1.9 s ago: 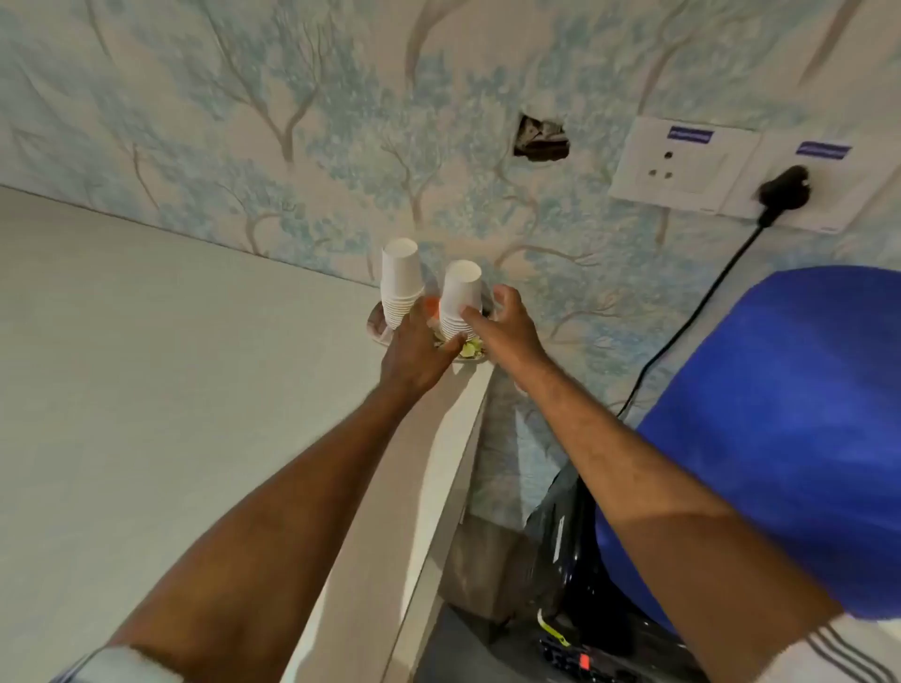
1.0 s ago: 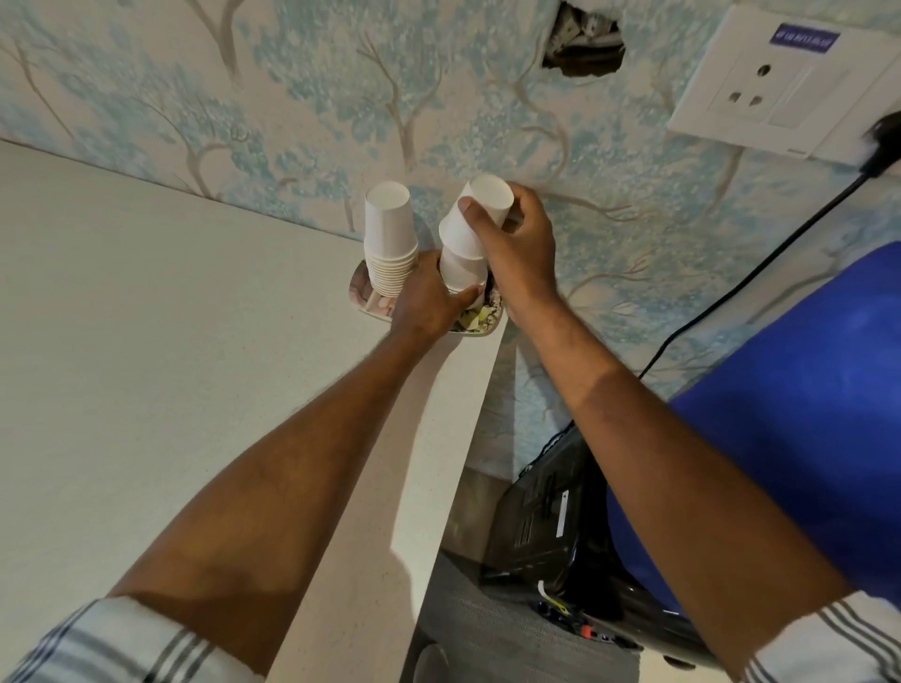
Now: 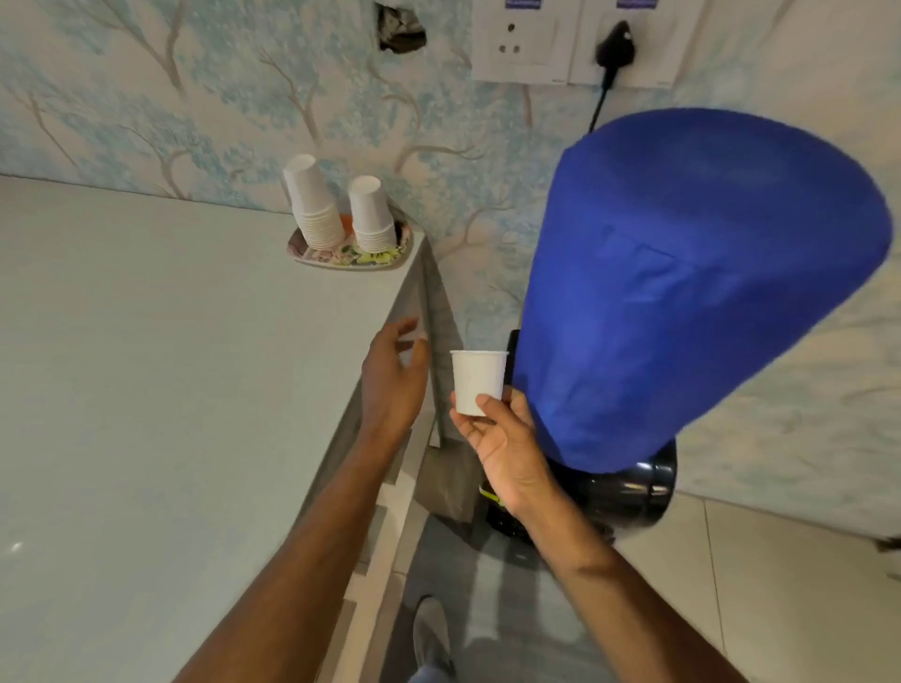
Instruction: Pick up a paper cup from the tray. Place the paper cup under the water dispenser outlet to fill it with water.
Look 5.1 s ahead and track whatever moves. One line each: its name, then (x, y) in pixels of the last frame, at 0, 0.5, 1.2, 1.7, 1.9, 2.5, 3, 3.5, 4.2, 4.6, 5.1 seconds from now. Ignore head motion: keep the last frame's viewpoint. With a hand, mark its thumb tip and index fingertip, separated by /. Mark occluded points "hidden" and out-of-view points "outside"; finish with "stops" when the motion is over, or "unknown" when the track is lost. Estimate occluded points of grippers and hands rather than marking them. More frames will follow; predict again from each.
white paper cup: (479, 382) (576, 568) (562, 569) (548, 539) stops
left hand: (423, 341)/(416, 322) (496, 500)/(501, 483) (525, 494)/(516, 454) (518, 500)/(511, 460) stops
right hand: (477, 406)/(484, 385) (546, 570)/(569, 535) (540, 581)/(570, 561) (532, 545)/(561, 519) (536, 538)/(560, 517) (533, 550)/(561, 533) (561, 532)/(573, 535) (556, 528)/(573, 533) stops

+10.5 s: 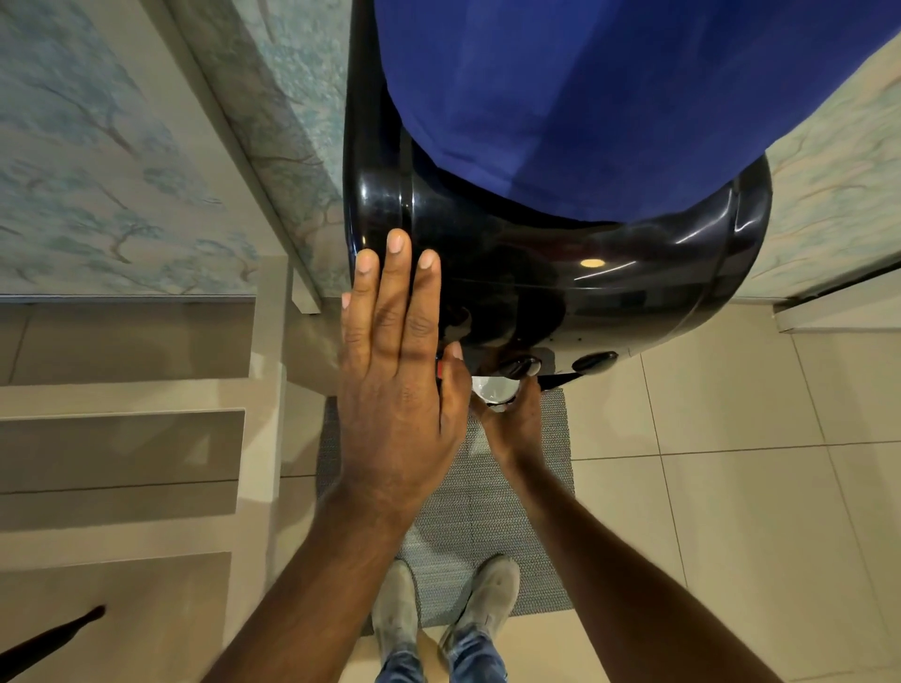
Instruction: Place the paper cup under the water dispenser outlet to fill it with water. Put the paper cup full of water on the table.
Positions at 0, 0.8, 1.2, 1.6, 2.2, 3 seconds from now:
white paper cup: (496, 390) (515, 427) (562, 434) (677, 135) hidden hidden
right hand: (464, 393)/(503, 363) (483, 443)/(526, 408) (503, 459)/(583, 400) (452, 295)/(727, 27) unknown

